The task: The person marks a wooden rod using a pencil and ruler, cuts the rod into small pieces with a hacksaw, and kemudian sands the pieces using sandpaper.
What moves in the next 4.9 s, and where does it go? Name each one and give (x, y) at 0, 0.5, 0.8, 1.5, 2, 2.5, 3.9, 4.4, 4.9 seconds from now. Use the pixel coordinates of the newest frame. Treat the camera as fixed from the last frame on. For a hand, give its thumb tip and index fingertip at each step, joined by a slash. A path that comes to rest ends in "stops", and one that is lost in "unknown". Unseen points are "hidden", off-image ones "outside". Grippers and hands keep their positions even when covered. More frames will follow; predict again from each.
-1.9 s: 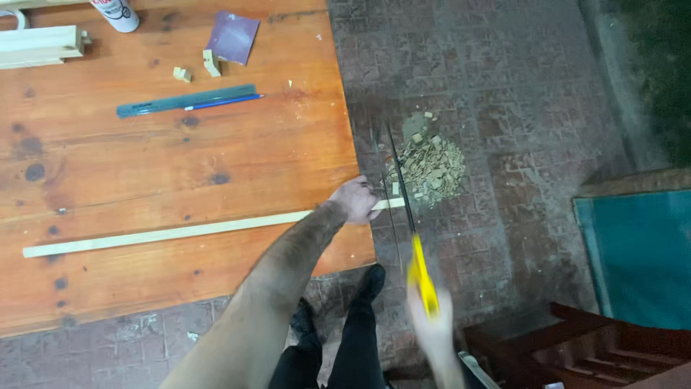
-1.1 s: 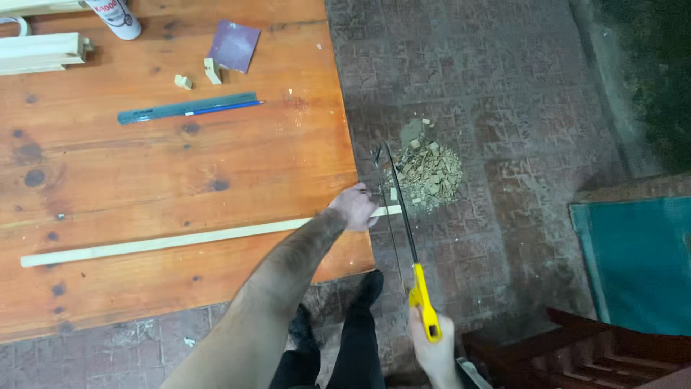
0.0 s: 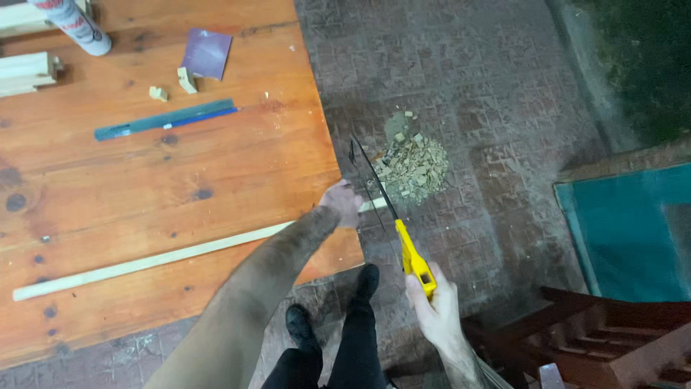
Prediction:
hacksaw with yellow handle: (395, 216) (392, 219) (391, 217) (389, 222) (385, 213) (367, 173) (384, 198) (391, 188) (395, 220)
long thin wooden rod: (202, 249) (198, 234) (196, 248) (196, 254) (200, 256) (196, 250) (204, 251) (210, 235) (209, 238)
left hand: (364, 216)/(353, 206) (363, 218)/(352, 211) (361, 217)/(351, 209) (363, 215)/(354, 211) (364, 202)/(355, 207) (364, 202)/(357, 207) (368, 210)/(359, 207) (368, 207)/(361, 205) (367, 216)/(358, 208)
right hand: (412, 275)/(413, 280) (404, 278)/(405, 276) (402, 278)/(403, 270) (400, 276)/(404, 293) (393, 261)/(395, 278) (376, 237)/(382, 242) (383, 253)/(388, 263) (383, 250)/(390, 257) (391, 277)/(392, 285)

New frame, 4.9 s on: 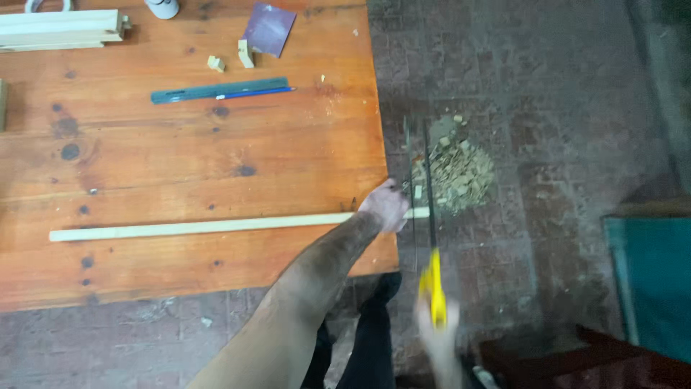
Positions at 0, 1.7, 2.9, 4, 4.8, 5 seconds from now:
hacksaw with yellow handle: (433, 232) (432, 262) (431, 208) (423, 215) (432, 217) (424, 201)
long thin wooden rod: (240, 224) (233, 233) (231, 246) (219, 246) stops
right hand: (421, 292)/(421, 301) (424, 324)/(429, 337) (453, 262)/(453, 262) (431, 270)/(432, 276) (452, 275)/(453, 288) (439, 248)/(437, 249)

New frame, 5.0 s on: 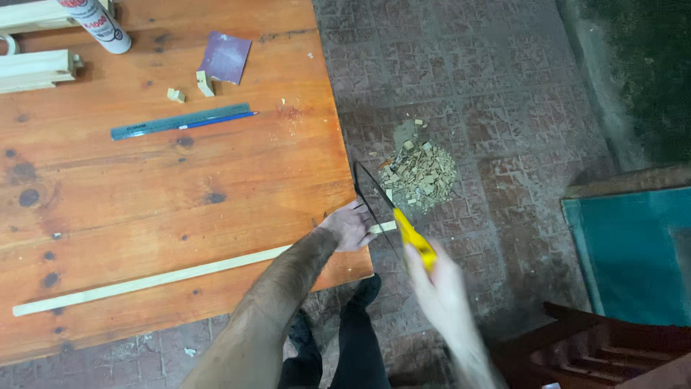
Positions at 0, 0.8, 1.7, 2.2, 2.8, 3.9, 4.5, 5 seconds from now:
hacksaw with yellow handle: (393, 207) (392, 226) (395, 234) (379, 192) (382, 196) (408, 240) (383, 199) (390, 214)
right hand: (410, 250)/(410, 250) (406, 267)/(405, 279) (404, 276)/(403, 294) (388, 234)/(388, 254) (390, 239)/(391, 260) (420, 281)/(421, 317) (389, 227)/(390, 252) (402, 254)/(404, 282)

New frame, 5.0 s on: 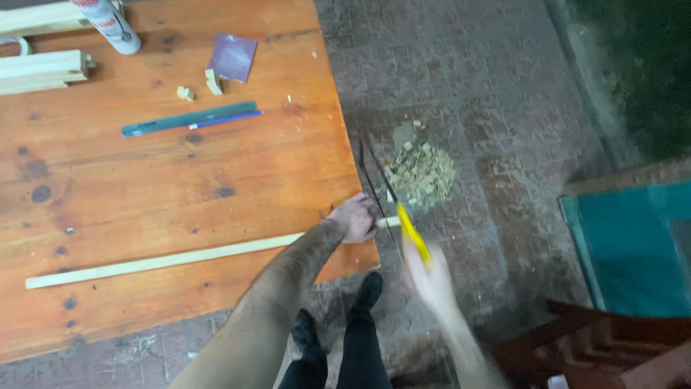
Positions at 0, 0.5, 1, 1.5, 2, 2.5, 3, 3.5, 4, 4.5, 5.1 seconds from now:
hacksaw with yellow handle: (396, 202) (413, 236) (396, 203) (400, 215) (396, 225) (399, 208) (407, 233) (395, 192) (408, 253) (397, 195) (407, 224)
long thin wooden rod: (214, 253) (216, 251) (227, 247) (237, 246) (240, 241) (236, 238) (230, 240) (220, 236) (222, 245) (221, 250) (213, 239)
right hand: (409, 240)/(411, 267) (420, 282)/(423, 311) (403, 265)/(403, 285) (408, 276)/(402, 294) (400, 292)/(396, 301) (404, 281)/(402, 292) (409, 291)/(404, 309) (402, 248)/(404, 268) (417, 300)/(410, 317) (408, 247)/(405, 263) (416, 256)/(411, 285)

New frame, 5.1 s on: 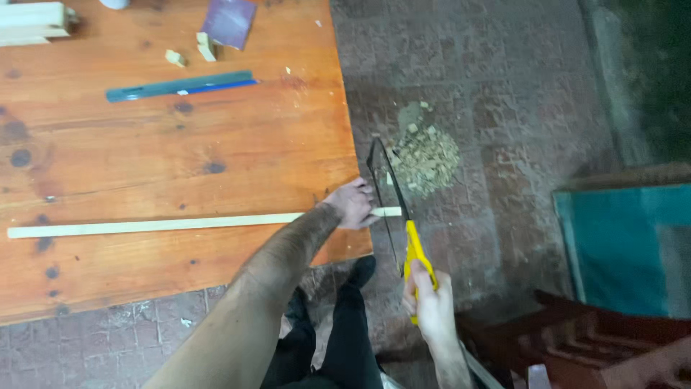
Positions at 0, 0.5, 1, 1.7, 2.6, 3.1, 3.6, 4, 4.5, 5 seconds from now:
hacksaw with yellow handle: (408, 220) (396, 262) (420, 210) (330, 116) (313, 57) stops
long thin wooden rod: (205, 223) (192, 237) (191, 239) (176, 248) (175, 239) (139, 174) (157, 164) stops
left hand: (380, 222)/(370, 212) (384, 220)/(372, 210) (382, 223)/(370, 207) (264, 240)/(257, 231) (221, 239)/(219, 232) (190, 172)/(190, 167) (256, 186)/(253, 178) (444, 274)/(452, 255) (494, 326)/(513, 305) (383, 281)/(394, 285)
right hand: (416, 255)/(408, 284) (407, 276)/(408, 299) (427, 246)/(421, 270) (321, 184)/(338, 182) (291, 152)/(299, 135) (348, 239)/(357, 224) (395, 286)/(402, 279) (437, 271)/(425, 252) (549, 320)/(530, 272) (410, 348)/(404, 328)

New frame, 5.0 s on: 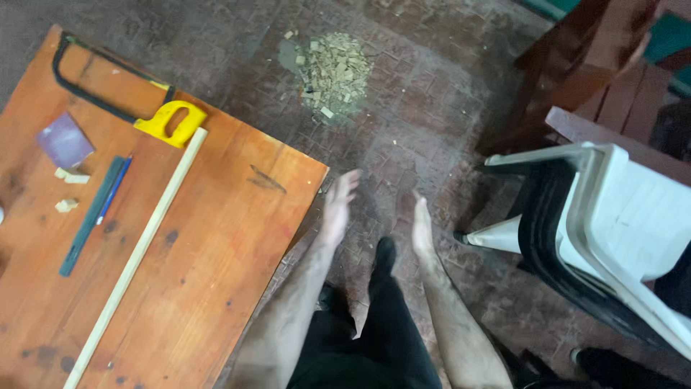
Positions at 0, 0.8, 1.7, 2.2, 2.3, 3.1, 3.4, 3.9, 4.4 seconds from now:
small cut wooden piece: (338, 210) (338, 210) (217, 243) (232, 229) (220, 230) (178, 254) (165, 267) (151, 255) (123, 260)
left hand: (349, 178)/(362, 171) (288, 234)/(284, 230) (232, 238)/(223, 226) (244, 234)/(224, 214) (236, 237)/(216, 215) (188, 246)/(188, 234) (173, 252)/(178, 242) (175, 245)/(167, 239) (162, 246)/(146, 242)
right hand: (425, 196)/(415, 190) (373, 208)/(364, 213) (308, 213)/(310, 214) (247, 219)/(250, 212) (238, 220)/(240, 212) (201, 233)/(202, 234) (192, 241)/(195, 246) (175, 224)/(186, 233) (205, 233)/(189, 217)

